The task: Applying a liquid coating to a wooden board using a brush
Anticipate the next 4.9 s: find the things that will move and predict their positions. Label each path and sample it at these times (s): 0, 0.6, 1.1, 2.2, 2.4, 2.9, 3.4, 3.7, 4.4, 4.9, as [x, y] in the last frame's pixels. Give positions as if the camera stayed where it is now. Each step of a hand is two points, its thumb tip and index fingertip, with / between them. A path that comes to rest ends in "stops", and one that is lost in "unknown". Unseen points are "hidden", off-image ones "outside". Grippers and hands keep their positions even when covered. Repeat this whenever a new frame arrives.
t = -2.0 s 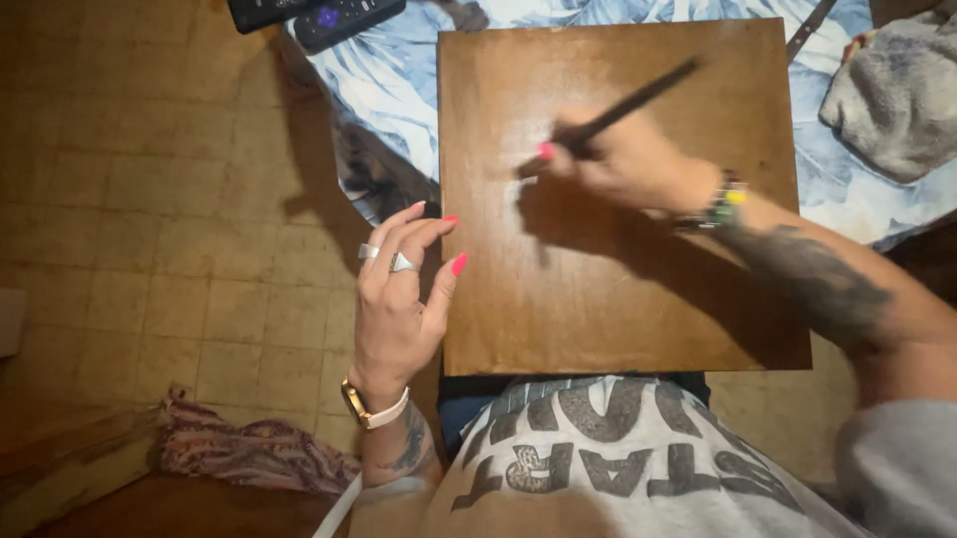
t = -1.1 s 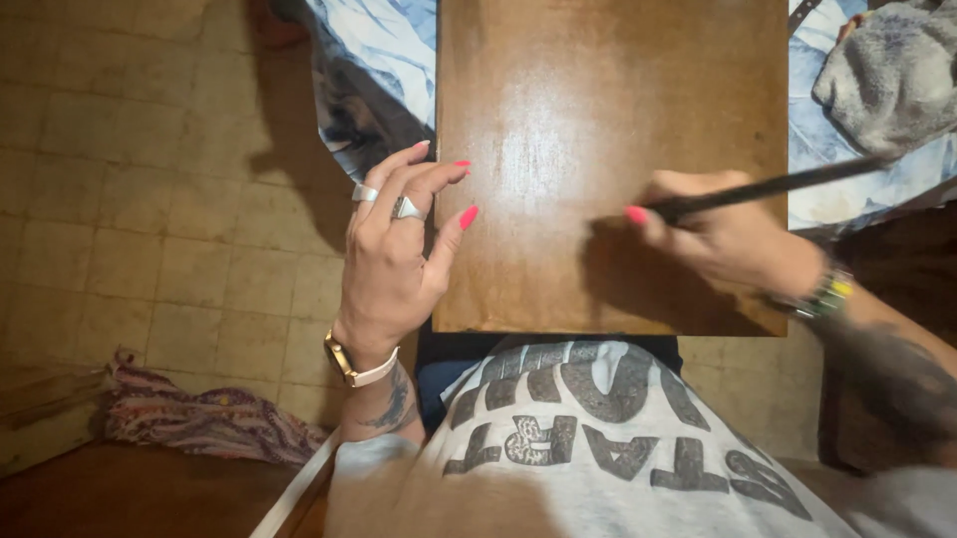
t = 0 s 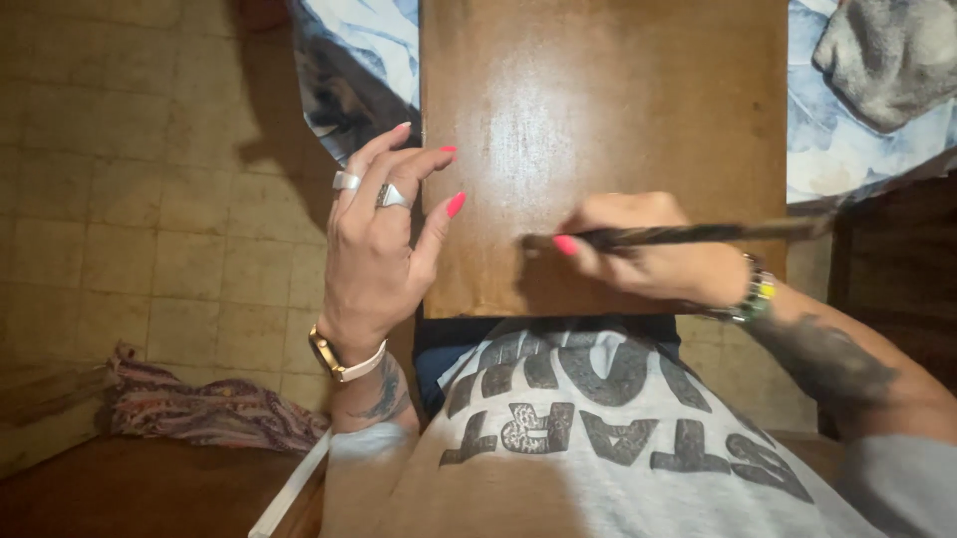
long black-handled paintbrush: [676, 235] [781, 267] [874, 278] outside outside outside outside outside outside outside
left hand: [452, 194]/[446, 156] [453, 194]/[444, 156] [460, 191]/[457, 154] [549, 160]/[555, 121] [544, 158]/[548, 120] [562, 166]/[564, 126] [541, 164]/[541, 125] [528, 168]/[522, 131] [518, 166]/[511, 126] [532, 163]/[533, 121]
right hand: [564, 246]/[568, 246] [666, 267]/[671, 271] [790, 285]/[796, 289] [666, 20]/[675, 27] [781, 22]/[784, 43] outside/[684, 1] outside outside outside outside

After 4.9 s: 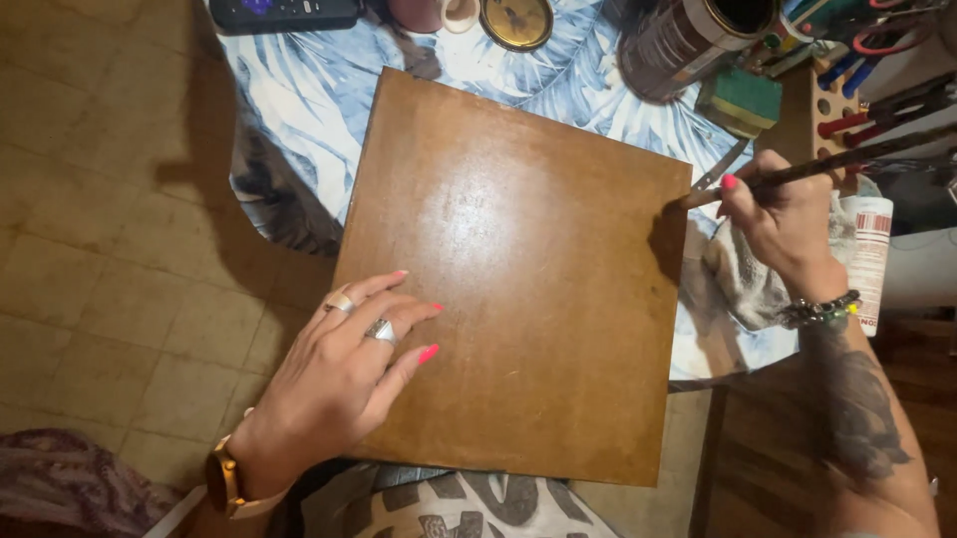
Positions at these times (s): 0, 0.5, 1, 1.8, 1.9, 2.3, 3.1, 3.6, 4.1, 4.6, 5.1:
long black-handled paintbrush: [808, 169] [615, 73] [726, 123] [745, 124] [692, 90] [639, 63] [827, 128] [857, 171] [827, 207] [770, 379] [824, 294]
left hand: [427, 351]/[436, 308] [420, 366]/[425, 325] [420, 357]/[424, 320] [424, 371]/[431, 328] [417, 373]/[426, 333] [408, 380]/[413, 337] [450, 376]/[455, 342] [460, 382]/[469, 347] [479, 393]/[487, 357] [450, 356]/[466, 311] [472, 407]/[484, 350]
right hand: [725, 172]/[738, 198] [533, 98]/[538, 117] [663, 125]/[672, 151] [697, 128]/[702, 145] [629, 103]/[646, 129] [570, 81]/[582, 102] [745, 135]/[739, 151] [784, 162]/[780, 184] [745, 204]/[740, 215] [743, 362]/[719, 346] [744, 301]/[730, 298]

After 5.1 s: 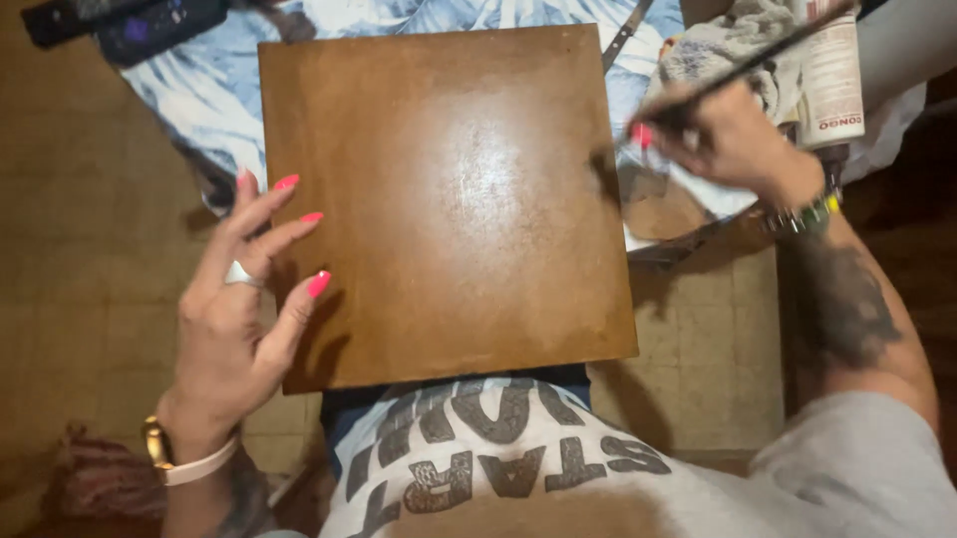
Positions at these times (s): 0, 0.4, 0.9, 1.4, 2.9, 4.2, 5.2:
long black-handled paintbrush: [718, 84] [758, 281] [764, 354] [730, 399] [310, 312] [307, 231] outside
left hand: [316, 277]/[310, 225] [329, 309]/[328, 254] [373, 326]/[380, 273] [327, 337]/[318, 287] [118, 331]/[51, 294] [80, 330]/[58, 286] [120, 311]/[109, 272]
right hand: [642, 126]/[631, 129] [684, 259]/[664, 255] [683, 332]/[671, 312] [634, 385]/[636, 369] [290, 374]/[290, 363] [300, 242]/[283, 227] outside

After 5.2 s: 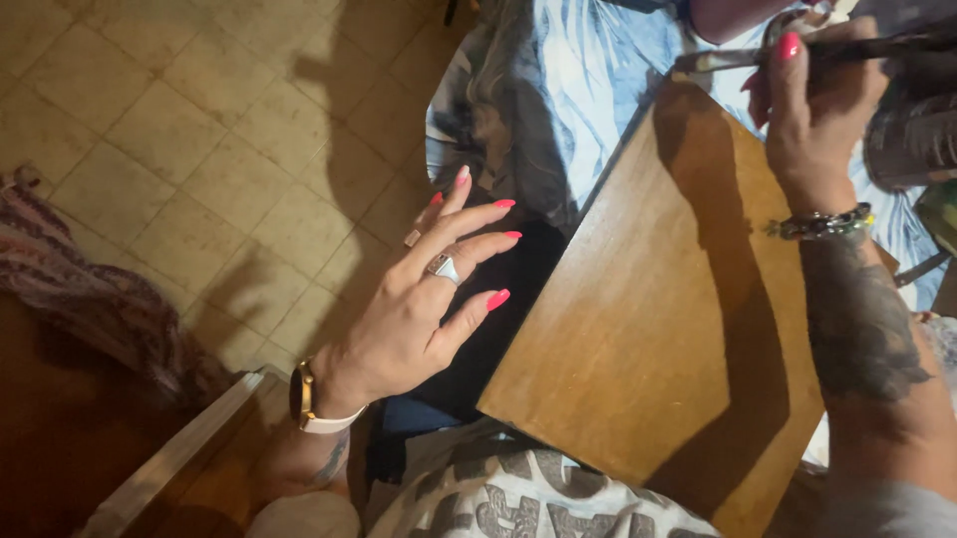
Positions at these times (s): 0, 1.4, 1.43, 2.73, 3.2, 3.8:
long black-handled paintbrush: [830, 52] outside [955, 228] outside outside outside
left hand: [501, 288]/[516, 240] [629, 396]/[673, 343] [626, 394]/[666, 342] [712, 429]/[761, 387] [749, 479]/[802, 436] [797, 524]/[847, 482]
right hand: [789, 32]/[800, 47] [936, 224]/[940, 253] [923, 211]/[929, 240] outside outside outside

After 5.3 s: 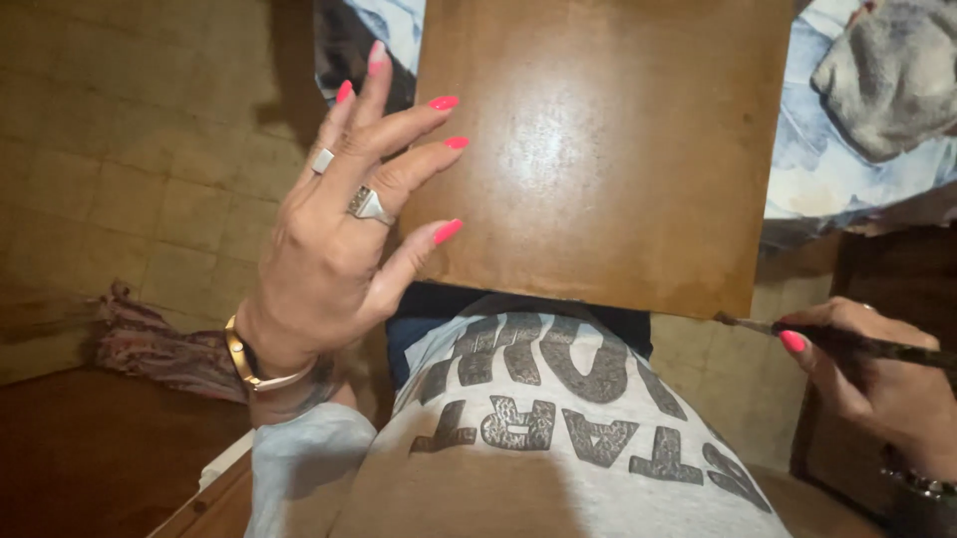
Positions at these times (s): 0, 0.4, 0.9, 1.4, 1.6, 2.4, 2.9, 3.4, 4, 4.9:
long black-handled paintbrush: [852, 342] [607, 266] [761, 285] outside outside outside outside outside outside outside
left hand: [457, 213]/[453, 147] [408, 214]/[388, 147] [419, 220]/[397, 144] [400, 208]/[376, 138] [385, 180]/[367, 111] [400, 154]/[397, 98] [394, 160]/[390, 101] [376, 162]/[367, 99] [367, 162]/[359, 103] [366, 166]/[357, 106]
right hand: [793, 341]/[787, 327] [558, 290]/[551, 278] [691, 283]/[718, 291] outside/[625, 12] outside outside outside outside outside outside

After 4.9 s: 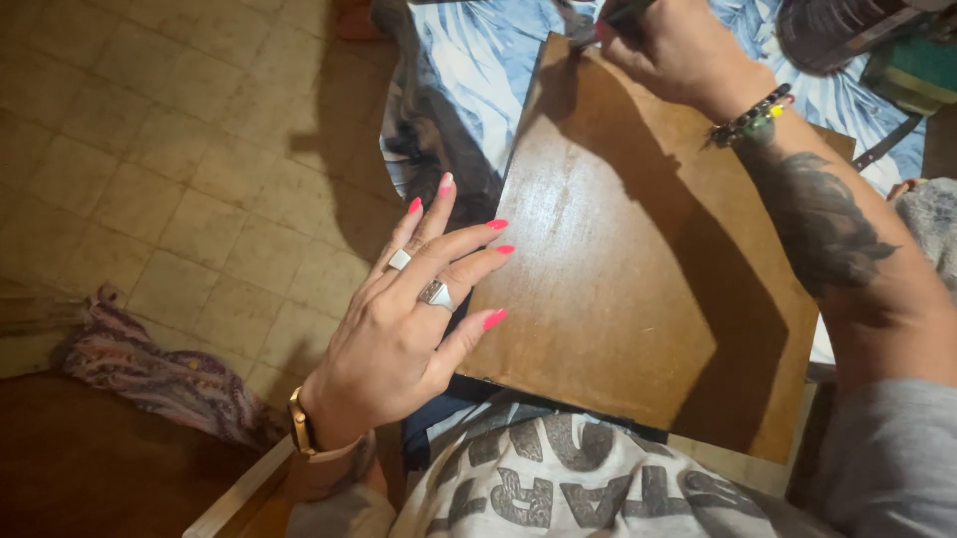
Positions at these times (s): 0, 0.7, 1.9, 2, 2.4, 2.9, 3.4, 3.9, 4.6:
long black-handled paintbrush: [625, 12] [642, 18] [601, 60] [582, 157] [633, 363] [623, 474] [586, 472] [639, 491] [687, 433]
left hand: [498, 308]/[504, 254] [507, 308]/[509, 255] [497, 342]/[457, 333] [487, 331]/[461, 319] [503, 333]/[472, 330] [495, 344]/[505, 295] [507, 354]/[509, 290] [498, 348]/[505, 295] [514, 361]/[510, 301]
right hand: [604, 33]/[612, 49] [604, 46]/[607, 34] [585, 51]/[613, 77] [577, 159]/[560, 159] [535, 325]/[535, 308] [534, 438]/[525, 416] [505, 419]/[507, 409] [546, 464]/[552, 448] [592, 386]/[589, 368]

